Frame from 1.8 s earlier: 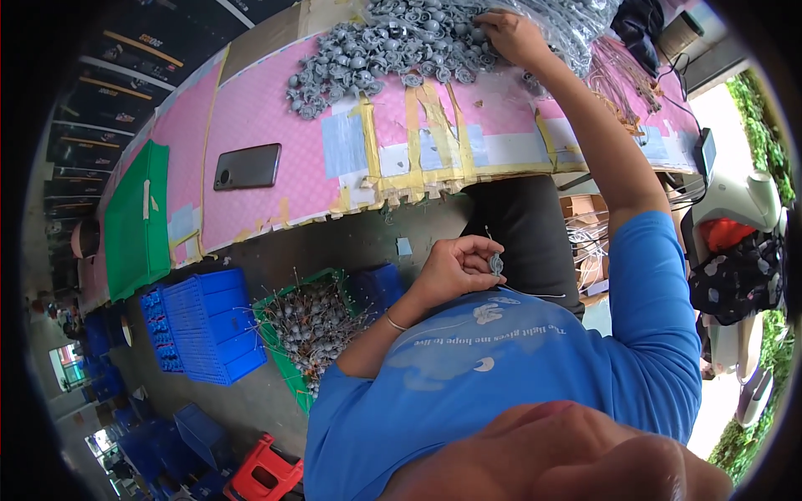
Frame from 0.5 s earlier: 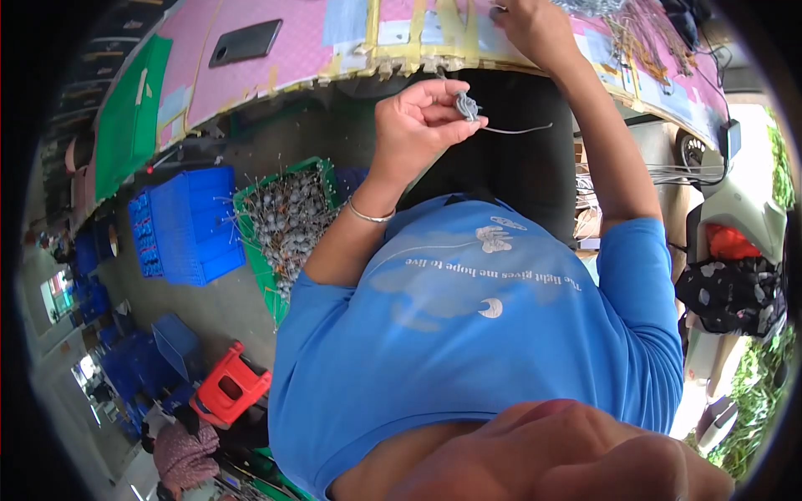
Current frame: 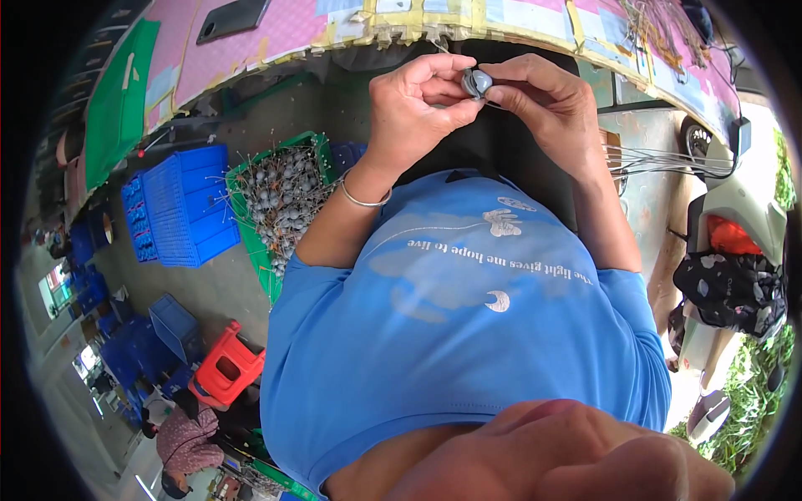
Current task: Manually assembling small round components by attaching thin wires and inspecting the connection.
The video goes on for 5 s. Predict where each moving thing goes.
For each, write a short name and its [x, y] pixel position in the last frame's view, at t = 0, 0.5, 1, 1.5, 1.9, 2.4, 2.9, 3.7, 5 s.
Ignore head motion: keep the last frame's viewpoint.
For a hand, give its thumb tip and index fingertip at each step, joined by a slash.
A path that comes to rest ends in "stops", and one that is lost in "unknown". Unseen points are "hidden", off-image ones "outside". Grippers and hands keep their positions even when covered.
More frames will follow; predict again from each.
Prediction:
gray round housing with wire: [471, 83] [487, 83] [508, 80] [519, 77] [493, 71] [481, 100] [467, 105] [460, 82] hidden
gray domed cap: [481, 81] [495, 83] [511, 79] [521, 77] [495, 70] [483, 100] [467, 105] [462, 82] hidden
left hand: [475, 101]/[471, 62] [482, 99]/[490, 65] [509, 75]/[505, 40] [518, 104]/[513, 88] [497, 79]/[481, 56] [477, 113]/[473, 96] [460, 119]/[456, 100] [455, 91]/[451, 76] outside
right hand: [498, 89]/[487, 72] [506, 85]/[494, 71] [524, 74]/[499, 62] [533, 77]/[514, 58] [518, 66]/[505, 59] [514, 84]/[503, 79] [482, 110]/[472, 91] [496, 62]/[480, 58] [554, 78]/[544, 68]

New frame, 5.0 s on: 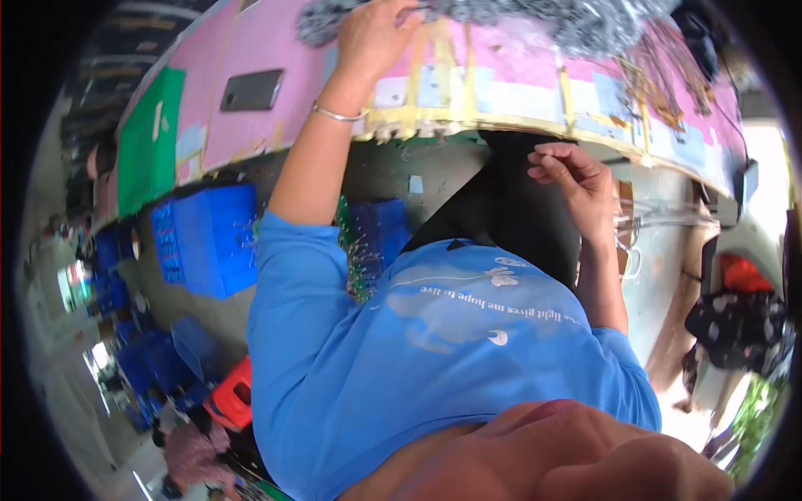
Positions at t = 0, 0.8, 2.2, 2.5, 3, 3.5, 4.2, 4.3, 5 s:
gray round housing half: hidden [422, 111] [485, 165] [470, 169] [494, 201] [483, 190] [443, 181] [456, 192] [444, 180]
thin wire with end tips: hidden [630, 108] [471, 128] [488, 153] [498, 269] [510, 277] [461, 257] [464, 265] [472, 257]
left hand: [399, 19]/[394, 5] [442, 119]/[425, 103] [477, 183]/[486, 145] [463, 168]/[473, 150] [484, 190]/[498, 179] [476, 190]/[484, 174] [448, 199]/[451, 163] [454, 208]/[461, 173] [445, 196]/[448, 162]
right hand: [544, 157]/[534, 146] [610, 135]/[614, 132] [492, 195]/[491, 193] [489, 194]/[488, 191] [501, 170]/[481, 163] [496, 159]/[480, 158] [499, 31]/[500, 27] [509, 0]/outside [508, 65]/[498, 53]

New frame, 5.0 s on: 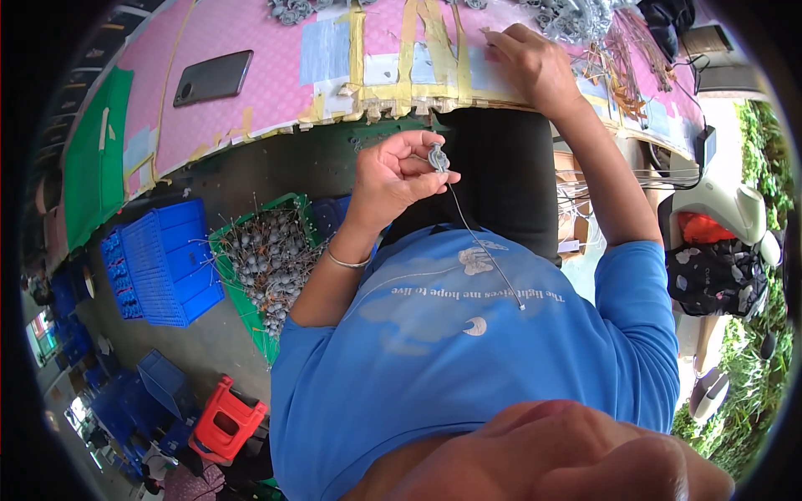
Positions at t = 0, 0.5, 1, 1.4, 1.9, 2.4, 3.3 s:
gray round housing half: [439, 159] [448, 151] [468, 161] [468, 149] [490, 144] [479, 151] [447, 173]
thin wire with end tips: [474, 235] [486, 234] [495, 243] [499, 217] [502, 187] [511, 145] [465, 162]
gray domed cap: hidden [484, 84] [481, 161] [475, 148] [493, 143] [481, 150] [448, 173]
left hand: [443, 175]/[441, 142] [455, 170]/[449, 133] [469, 178]/[471, 141] [469, 165]/[472, 132] [495, 164]/[498, 129] [472, 168]/[464, 148] [440, 193]/[437, 176]
right hand: [498, 48]/[489, 36] [495, 95]/[489, 73] [488, 170]/[482, 152] [486, 154]/[477, 140] [508, 136]/[480, 122] [494, 157]/[486, 133] [481, 152]/[460, 142]

